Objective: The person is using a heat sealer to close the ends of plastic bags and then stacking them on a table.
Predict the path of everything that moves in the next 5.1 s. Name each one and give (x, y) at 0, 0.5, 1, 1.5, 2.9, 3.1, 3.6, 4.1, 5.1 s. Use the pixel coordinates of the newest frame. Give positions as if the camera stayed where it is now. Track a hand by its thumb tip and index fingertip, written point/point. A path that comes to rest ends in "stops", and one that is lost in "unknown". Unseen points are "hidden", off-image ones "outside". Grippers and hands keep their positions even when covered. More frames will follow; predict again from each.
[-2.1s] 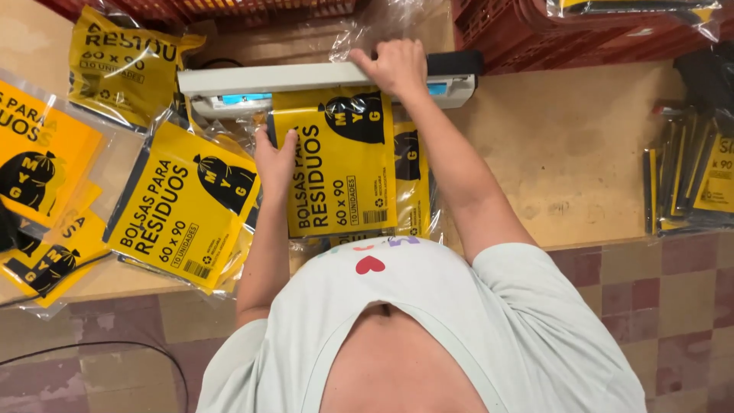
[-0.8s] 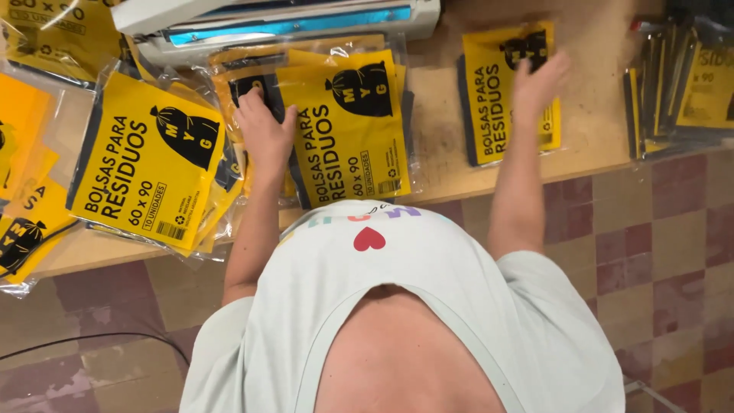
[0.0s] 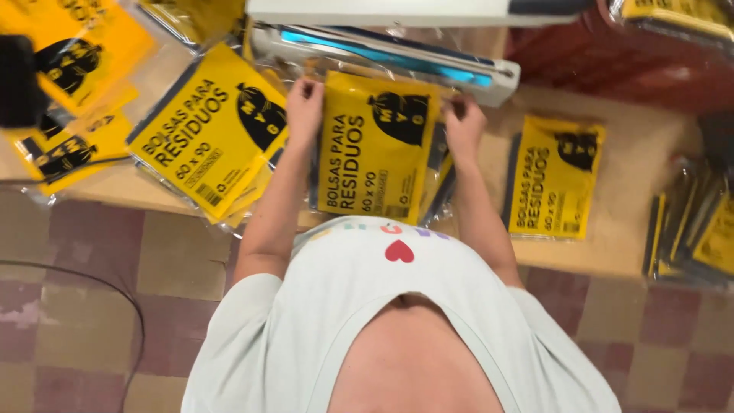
white heat sealer arm: (413, 8) (413, 8) (405, 16) (393, 26) (395, 31) (399, 9) (376, 23) stops
yellow 60x90 garbage bag pack: (376, 146) (374, 124) (373, 123) (374, 127) (377, 119) (378, 118) (433, 146) (545, 176) (545, 176)
yellow 60x90 garbage bag pack: hidden (434, 171) (434, 171) (434, 171) (434, 171) (434, 171) (434, 171) (396, 161) (375, 125)
left hand: (323, 87)/(323, 88) (325, 52)/(327, 57) (324, 46)/(326, 54) (337, 61)/(329, 66) (344, 101)/(335, 102) (335, 101)/(333, 102) (384, 150)/(383, 146) (374, 108)/(356, 96) (322, 56)/(323, 60)
right hand: (445, 103)/(450, 99) (450, 72)/(457, 68) (414, 1)/(438, 30) (406, 26)/(441, 44) (422, 12)/(438, 25) (431, 31)/(436, 24) (471, 141)/(492, 121) (481, 154)/(496, 142) (442, 40)/(448, 45)

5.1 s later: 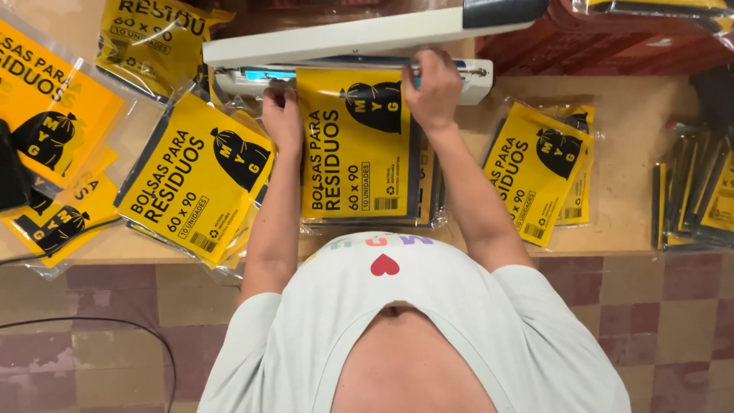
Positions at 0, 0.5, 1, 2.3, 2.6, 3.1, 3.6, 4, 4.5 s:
white heat sealer arm: (373, 32) (355, 50) (347, 55) hidden (359, 53) stops
yellow 60x90 garbage bag pack: (357, 143) (359, 143) (358, 148) (358, 141) (357, 150) (356, 177) (358, 178) (387, 159) (531, 163)
yellow 60x90 garbage bag pack: (197, 178) (197, 178) (197, 178) (197, 178) (197, 178) (197, 178) (197, 178) (197, 178) (192, 161)
left hand: (289, 90)/(291, 92) (287, 89)/(290, 96) (306, 97)/(296, 96) (325, 133)/(318, 142) (329, 155)/(325, 141) (298, 123)/(304, 122) (296, 124)/(296, 132) (274, 128)/(280, 125) (164, 100)/(148, 94)
right hand: (405, 59)/(412, 63) (354, 30)/(386, 48) (356, 48)/(382, 49) unknown

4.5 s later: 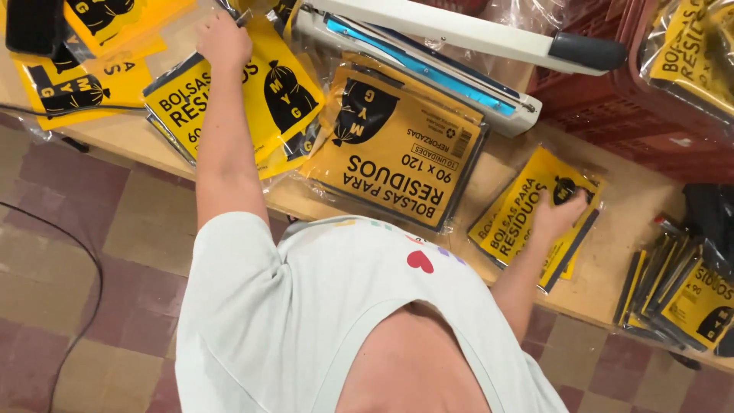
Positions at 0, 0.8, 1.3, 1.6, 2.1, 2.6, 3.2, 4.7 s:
white heat sealer arm: (464, 28) (464, 28) (464, 28) (464, 28) (464, 28) (466, 47) (438, 58) (479, 39)
yellow 60x90 garbage bag pack: (541, 216) (552, 232) stops
yellow 60x90 garbage bag pack: (235, 98) (376, 148) (443, 206) (435, 174) (407, 145) (404, 138) (398, 148) (410, 136)
left hand: (238, 29)/(224, 18) (366, 141)/(363, 144) (377, 180)/(371, 180) (384, 109)/(374, 119) (370, 69)/(372, 72) (367, 56)/(372, 61) (383, 94)/(368, 98) (390, 120)/(380, 117)
right hand: (544, 187)/(579, 187) (422, 184)/(434, 150) (548, 204)/(555, 208) (532, 126)/(534, 125) (492, 94)/(499, 95) (465, 31)/(479, 53) (448, 55)/(464, 82) (468, 61)/(488, 42)

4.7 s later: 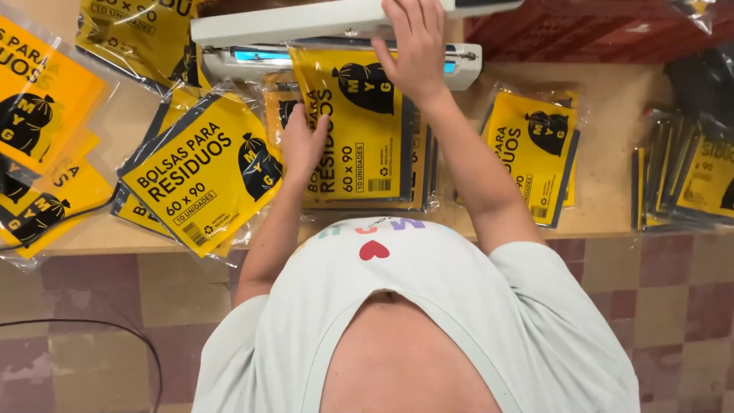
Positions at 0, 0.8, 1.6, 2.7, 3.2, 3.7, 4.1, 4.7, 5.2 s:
white heat sealer arm: (353, 16) (350, 21) (350, 21) (350, 21) (350, 21) (350, 26) (337, 29) (345, 35) (347, 39)
yellow 60x90 garbage bag pack: (356, 124) (430, 126) (516, 149) (516, 140) stops
yellow 60x90 garbage bag pack: (206, 172) (206, 172) (211, 158) (349, 133) (349, 124) (348, 125) (346, 126) (348, 128) (354, 127)
left hand: (327, 117)/(317, 118) (357, 142)/(357, 134) (198, 120)/(195, 119) (284, 86)/(287, 99) (278, 72)/(289, 83) (274, 75)/(285, 86) (281, 78)/(285, 96) (324, 106)/(302, 103) (330, 128)/(315, 122)
right hand: (374, 32)/(384, 5) (471, 140)/(479, 128) (456, 132)/(463, 120) (409, 74)/(406, 89) (415, 57)/(414, 63) (362, 7)/(375, 21) (354, 15)/(381, 35) (352, 22)/(384, 44) (362, 12)/(381, 35)

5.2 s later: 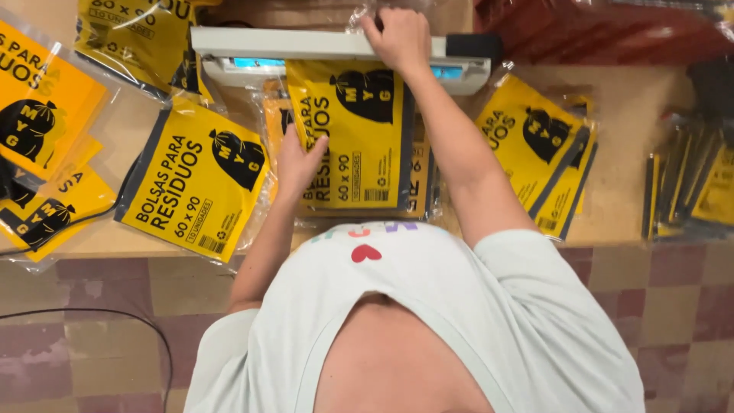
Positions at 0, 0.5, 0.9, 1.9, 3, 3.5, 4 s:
white heat sealer arm: (344, 45) (340, 27) (340, 27) (340, 27) (340, 27) (340, 27) (347, 33)
yellow 60x90 garbage bag pack: (351, 135) (346, 147) (395, 160) (498, 169) (517, 160) stops
yellow 60x90 garbage bag pack: (197, 179) (197, 179) (197, 179) (193, 162) (346, 141) (344, 129) (342, 130)
left hand: (326, 137)/(312, 129) (314, 144)/(313, 131) (331, 181)/(325, 169) (143, 135)/(141, 143) (283, 88)/(286, 96) (270, 64)/(284, 83) (265, 63)/(281, 79)
right hand: (361, 13)/(382, 37) (391, 88)/(398, 81) (446, 139)/(456, 140) (452, 164)/(470, 148) (408, 78)/(409, 89) (410, 47)/(415, 60) (358, 4)/(381, 27)

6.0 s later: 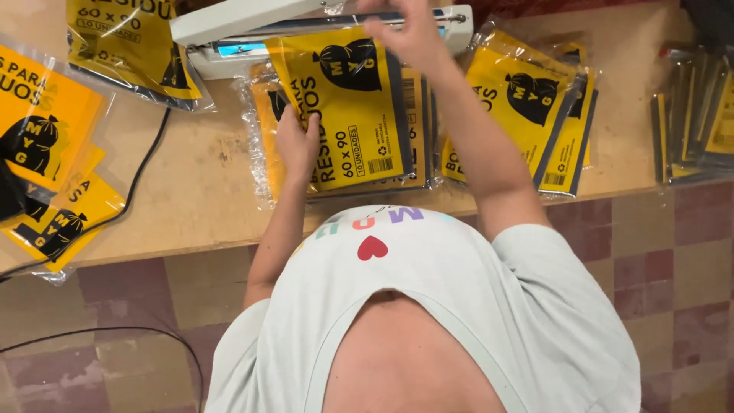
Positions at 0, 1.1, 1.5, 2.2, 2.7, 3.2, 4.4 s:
white heat sealer arm: hidden hidden hidden outside hidden hidden (339, 5)
yellow 60x90 garbage bag pack: (342, 109) (338, 152) (441, 127) (514, 142) stops
yellow 60x90 garbage bag pack: (135, 44) (135, 44) (135, 44) (139, 72) (279, 137) (338, 109) (339, 111)
left hand: (314, 114)/(305, 123) (273, 92)/(270, 102) (223, 102)/(216, 101) (109, 65)/(121, 85) (269, 129)/(262, 122) (281, 92)/(260, 83) (266, 67)/(269, 67)

